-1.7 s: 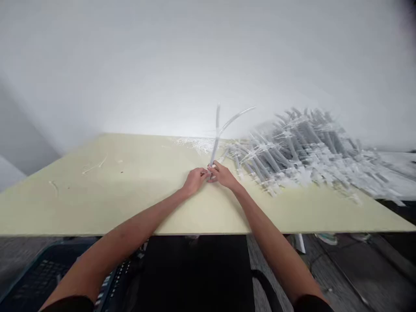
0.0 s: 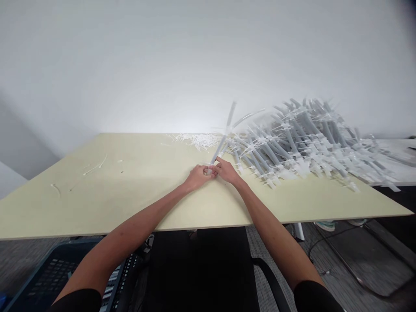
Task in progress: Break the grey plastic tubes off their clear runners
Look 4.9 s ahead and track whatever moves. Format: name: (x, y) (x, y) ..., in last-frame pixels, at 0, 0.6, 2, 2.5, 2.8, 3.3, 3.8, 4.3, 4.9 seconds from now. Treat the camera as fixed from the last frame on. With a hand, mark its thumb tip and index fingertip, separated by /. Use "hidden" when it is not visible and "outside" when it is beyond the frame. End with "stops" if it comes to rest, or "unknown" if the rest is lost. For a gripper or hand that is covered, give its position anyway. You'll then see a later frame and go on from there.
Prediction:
left hand: (214, 175)/(212, 173) (207, 171)/(207, 173) (204, 169)/(205, 170) (205, 171)/(204, 172) (205, 170)/(204, 172) (203, 170)/(203, 172) (203, 172)/(202, 172) (202, 167)/(200, 169) (206, 168)/(204, 171)

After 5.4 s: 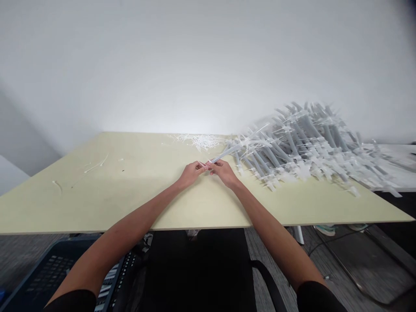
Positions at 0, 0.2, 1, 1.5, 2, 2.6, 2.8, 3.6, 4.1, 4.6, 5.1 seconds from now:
grey Y-shaped plastic tube: (230, 150) (231, 151) (233, 150) (231, 154) (226, 145) (221, 149) (226, 149) (231, 150) (220, 155) (219, 158) (226, 154)
white zip tie: (204, 166) (204, 166) (204, 165) (204, 165) hidden hidden hidden hidden (218, 187) (222, 189) (238, 196)
left hand: (207, 167)/(205, 169) (206, 167)/(206, 170) (204, 164)/(204, 164) (205, 165)/(204, 166) (165, 144)/(166, 141) (222, 141)/(227, 152) (227, 141)/(231, 148) (233, 141)/(241, 147) (222, 161)/(231, 162) (224, 165)/(228, 171) (234, 157)/(220, 166)
right hand: (209, 164)/(207, 165) (209, 165)/(206, 164) (209, 165)/(206, 163) (211, 166)/(209, 163) (216, 167)/(215, 165) (221, 160)/(217, 159) (227, 154)/(224, 152) (236, 157)/(224, 156) (232, 165)/(223, 164) (228, 162)/(222, 156) (230, 153)/(225, 152)

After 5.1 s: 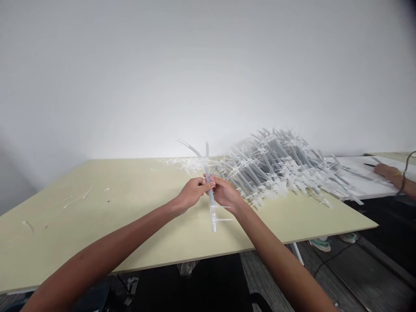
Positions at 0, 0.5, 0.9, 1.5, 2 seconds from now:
grey Y-shaped plastic tube: (209, 180) (212, 174) (213, 169) (218, 169) (272, 145)
white zip tie: (221, 220) (219, 215) (215, 210) hidden hidden
left hand: (215, 183)/(204, 192) (219, 178)/(207, 186) (218, 182)/(209, 186) (212, 183)/(207, 188) (183, 187)/(173, 197)
right hand: (212, 178)/(208, 178) (215, 173)/(210, 170) (216, 176)/(212, 171) (219, 174)/(220, 172) (279, 149)/(280, 146)

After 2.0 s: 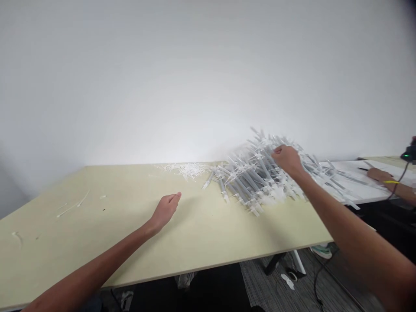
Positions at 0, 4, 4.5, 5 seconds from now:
right hand: (275, 155)/(275, 152) (182, 230)/(191, 241) (182, 230)/(191, 242) (159, 231)/(171, 242)

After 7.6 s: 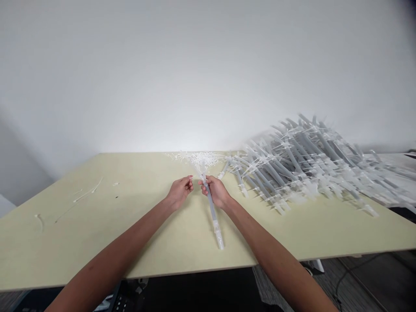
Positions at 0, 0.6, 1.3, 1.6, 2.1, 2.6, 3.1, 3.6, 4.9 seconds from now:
left hand: (192, 178)/(193, 179) (194, 179)/(196, 180) (197, 184)/(199, 184) (197, 184)/(198, 183) (197, 184)/(198, 184) (197, 183)/(197, 187) stops
right hand: (206, 181)/(204, 179) (207, 171)/(203, 179) (203, 176)/(203, 182) (201, 177)/(203, 180) (202, 177)/(203, 179) (202, 176)/(201, 178) (203, 175)/(204, 182) (205, 174)/(205, 180) (201, 177)/(203, 179)

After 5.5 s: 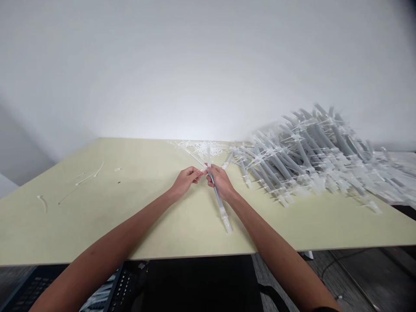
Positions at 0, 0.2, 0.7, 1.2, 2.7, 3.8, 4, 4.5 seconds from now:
grey Y-shaped plastic tube: (214, 183) (215, 183) (214, 183) (212, 180) (218, 177) (219, 171) (216, 174) (212, 181)
white zip tie: hidden hidden hidden hidden hidden (188, 154) (192, 159) (201, 168)
left hand: (201, 171)/(200, 176) (203, 171)/(201, 176) (200, 174)/(200, 176) (200, 168)/(202, 172) (195, 163)/(201, 170) (184, 156)/(185, 157) (187, 161)/(189, 163) (196, 165)/(199, 170)
right hand: (207, 168)/(205, 165) (203, 171)/(205, 164) (206, 167)/(205, 164) (210, 163)/(205, 161) (217, 159)/(213, 164) (220, 159)/(216, 156) (215, 163)/(220, 153) (206, 168)/(205, 169)

